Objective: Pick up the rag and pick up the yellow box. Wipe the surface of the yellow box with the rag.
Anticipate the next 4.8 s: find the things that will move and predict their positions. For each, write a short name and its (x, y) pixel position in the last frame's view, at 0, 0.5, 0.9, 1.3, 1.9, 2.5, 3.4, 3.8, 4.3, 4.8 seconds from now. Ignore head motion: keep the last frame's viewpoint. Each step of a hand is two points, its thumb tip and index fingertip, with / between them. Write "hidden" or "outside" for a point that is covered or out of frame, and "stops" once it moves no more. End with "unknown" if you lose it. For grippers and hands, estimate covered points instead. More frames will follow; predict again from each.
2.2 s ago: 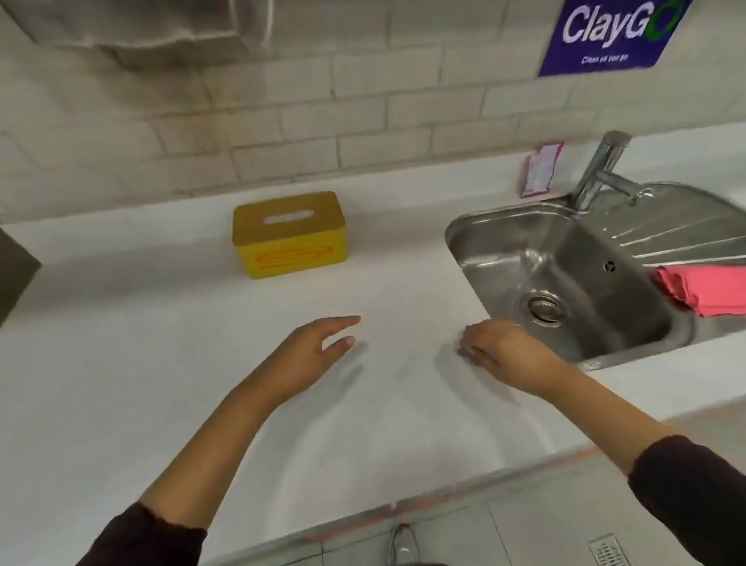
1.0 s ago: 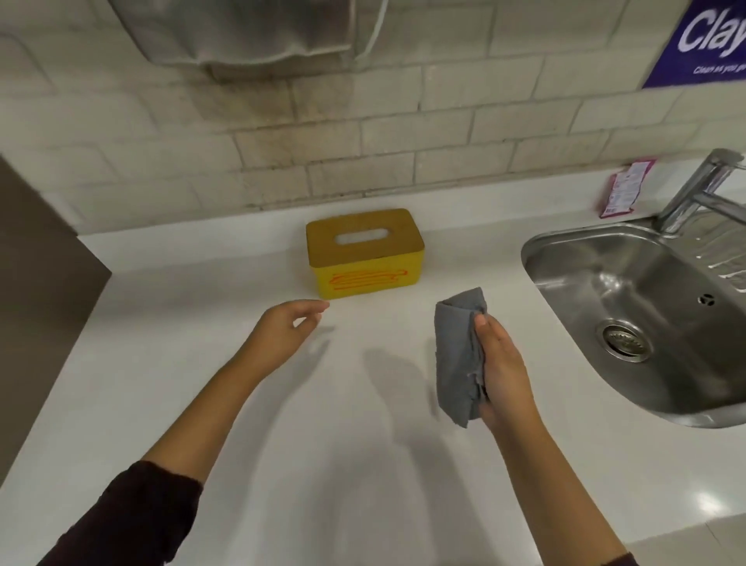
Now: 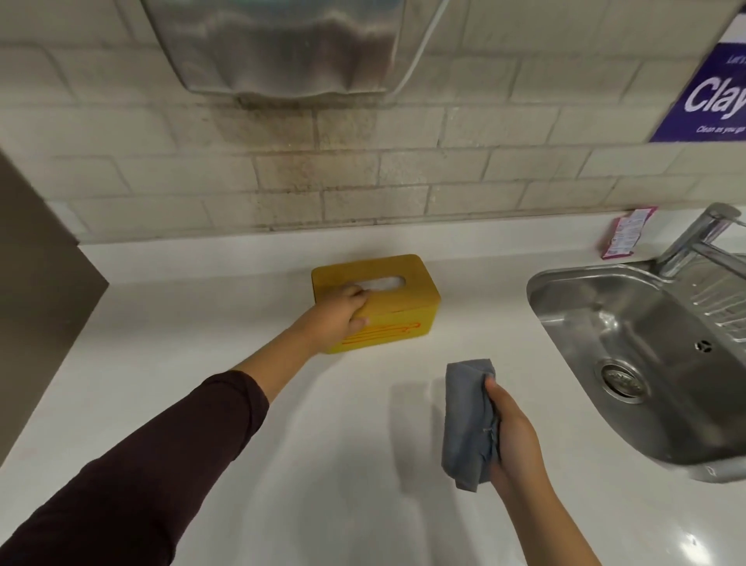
yellow tissue box: (375, 302) (404, 407) (419, 458) (418, 452) (412, 443) (411, 439) stops
gray rag: (470, 422) (512, 494) (518, 451) (473, 438) (472, 425) (450, 427) (420, 440) (435, 428) (437, 438) (412, 454)
left hand: (369, 317)/(368, 289) (393, 423)/(402, 370) (401, 420)/(422, 401) (399, 405)/(418, 390) (398, 402)/(413, 384) (396, 393)/(412, 381) (392, 388)/(410, 379) (393, 389)/(409, 383) (383, 370)/(410, 388) (384, 368)/(411, 382)
right hand: (487, 382)/(468, 386) (516, 450)/(499, 452) (514, 433)/(503, 414) (472, 423)/(474, 388) (470, 401)/(464, 381) (449, 401)/(437, 383) (418, 426)/(409, 402) (438, 402)/(426, 381) (437, 416)/(425, 396) (413, 440)/(402, 412)

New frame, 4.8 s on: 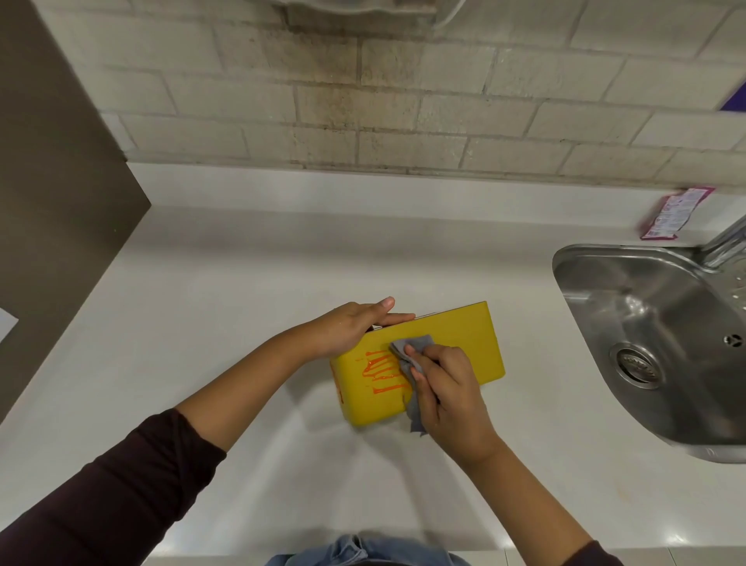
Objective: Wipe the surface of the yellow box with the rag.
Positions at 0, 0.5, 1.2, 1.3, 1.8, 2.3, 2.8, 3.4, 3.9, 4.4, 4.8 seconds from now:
yellow tissue box: (415, 362) (416, 361) (416, 359) (415, 359) (415, 361) (415, 359) (417, 360) (412, 361) (411, 361) (428, 326) (416, 328)
gray rag: (413, 375) (384, 370) (377, 369) (380, 373) (371, 369) (363, 391) (386, 429) (494, 396) (494, 393) (490, 405) (499, 387)
left hand: (397, 295)/(421, 313) (391, 292)/(418, 315) (388, 287)/(419, 314) (386, 289)/(417, 315) (381, 282)/(413, 317) (395, 311)/(414, 317) (399, 314)/(416, 314) (396, 314)/(414, 312) (469, 300)/(434, 320) (441, 266)/(429, 292) (387, 285)/(399, 297)
right hand: (415, 361)/(408, 338) (386, 354)/(381, 334) (379, 357)/(371, 337) (384, 368)/(374, 347) (375, 349)/(365, 340) (370, 388)/(355, 376) (390, 426)/(375, 418) (519, 349)/(496, 362) (527, 359)/(503, 355) (516, 350)/(488, 336) (535, 345)/(500, 358)

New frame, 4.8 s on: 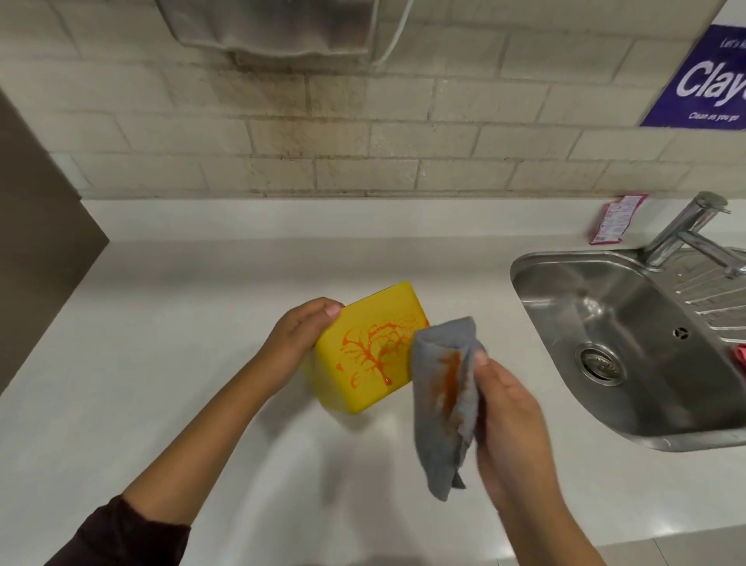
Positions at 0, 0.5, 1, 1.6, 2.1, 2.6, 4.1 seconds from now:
yellow tissue box: (368, 348) (377, 361) (376, 362) (375, 367) (374, 365) (366, 362) (365, 356)
gray rag: (445, 399) (456, 345) (441, 357) (426, 336) (426, 344) (418, 347) (382, 355)
left hand: (336, 308)/(352, 319) (343, 321)/(356, 326) (335, 321)/(354, 326) (336, 324)/(355, 328) (335, 325)/(355, 328) (336, 319)/(352, 324) (329, 313)/(349, 320)
right hand: (475, 356)/(446, 371) (480, 306)/(466, 341) (447, 331)/(427, 322) (437, 311)/(409, 318) (433, 314)/(424, 346) (429, 318)/(417, 342) (389, 342)/(385, 363)

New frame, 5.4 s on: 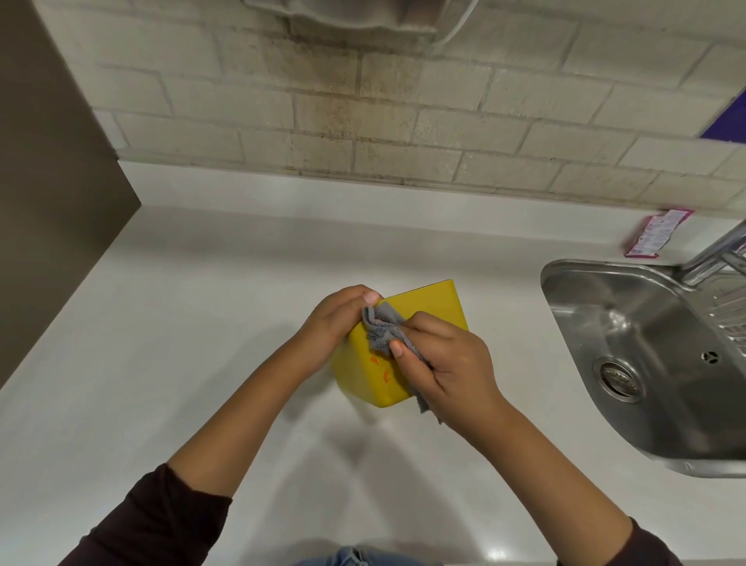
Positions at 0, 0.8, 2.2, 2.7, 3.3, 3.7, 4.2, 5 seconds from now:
gray rag: (389, 337) (376, 383) (488, 325) (423, 356) (504, 397) (495, 389) (470, 410) (497, 393)
left hand: (378, 295)/(387, 312) (376, 291)/(377, 309) (375, 299)/(391, 307) (377, 296)/(391, 308) (384, 298)/(412, 285) (457, 266)/(434, 282) (374, 297)/(395, 288) (342, 321)/(360, 316)
right hand: (394, 334)/(384, 348) (379, 371)/(399, 397) (519, 291)/(491, 309) (449, 343)/(434, 375) (541, 373)/(497, 357) (537, 363)/(494, 342) (507, 371)/(462, 348) (533, 372)/(496, 372)

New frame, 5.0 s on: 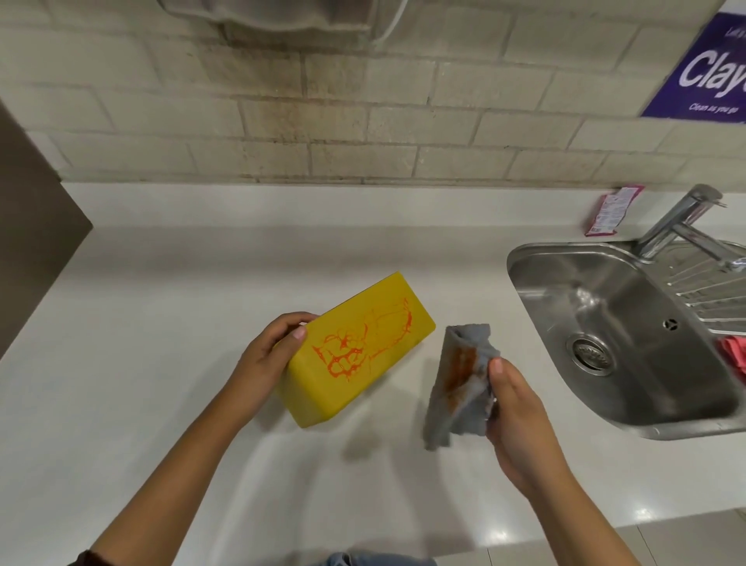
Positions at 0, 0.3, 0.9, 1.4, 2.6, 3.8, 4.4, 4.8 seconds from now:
yellow tissue box: (354, 349) (358, 350) (356, 364) stops
gray rag: (462, 383) (468, 363) (437, 424) (429, 360) (397, 367) (404, 357) (389, 355) (379, 370)
left hand: (302, 328)/(321, 321) (301, 335)/(319, 326) (296, 349)/(318, 338) (300, 354)/(327, 338) stops
right hand: (493, 359)/(460, 362) (499, 362)/(462, 343) (451, 428)/(411, 401) (447, 379)/(432, 346) (400, 361)/(383, 339) (414, 350)/(394, 325) (396, 346)/(381, 321) (383, 363)/(366, 338)

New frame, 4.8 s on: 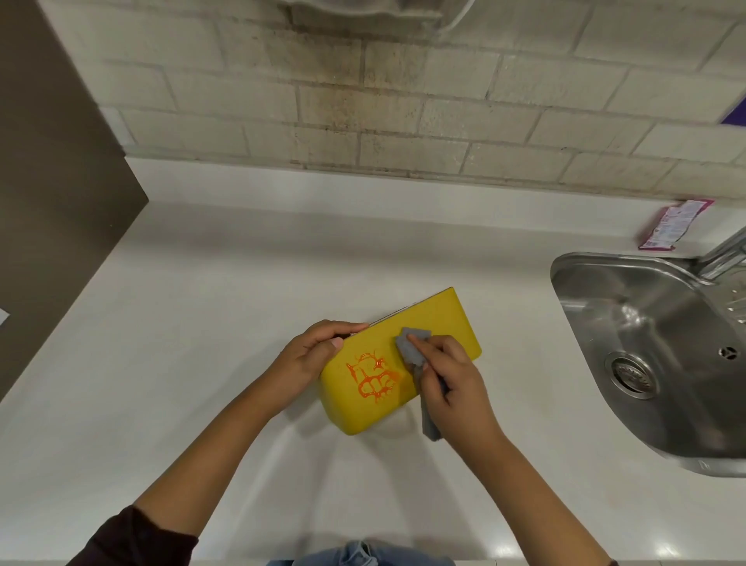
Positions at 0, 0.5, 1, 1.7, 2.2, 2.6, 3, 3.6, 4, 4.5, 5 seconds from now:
gray rag: (417, 366) (406, 371) (389, 377) (373, 363) (355, 391) (380, 413) (472, 401) (419, 379) (409, 426) (493, 393) (502, 398)
left hand: (342, 337)/(366, 328) (347, 339)/(367, 330) (341, 339)/(366, 328) (330, 323)/(366, 325) (329, 317)/(367, 322) (331, 318)/(368, 323) (336, 320)/(369, 322) (338, 323)/(369, 324) (330, 313)/(363, 319) (383, 330)/(380, 332) (405, 289)/(408, 299)
right hand: (422, 359)/(407, 333) (412, 363)/(392, 341) (396, 366)/(376, 350) (381, 354)/(361, 333) (371, 400)/(338, 391) (393, 421)/(366, 413) (474, 374)/(447, 367) (425, 347)/(406, 340) (407, 390)/(388, 390) (500, 372)/(480, 367) (512, 375)/(471, 358)

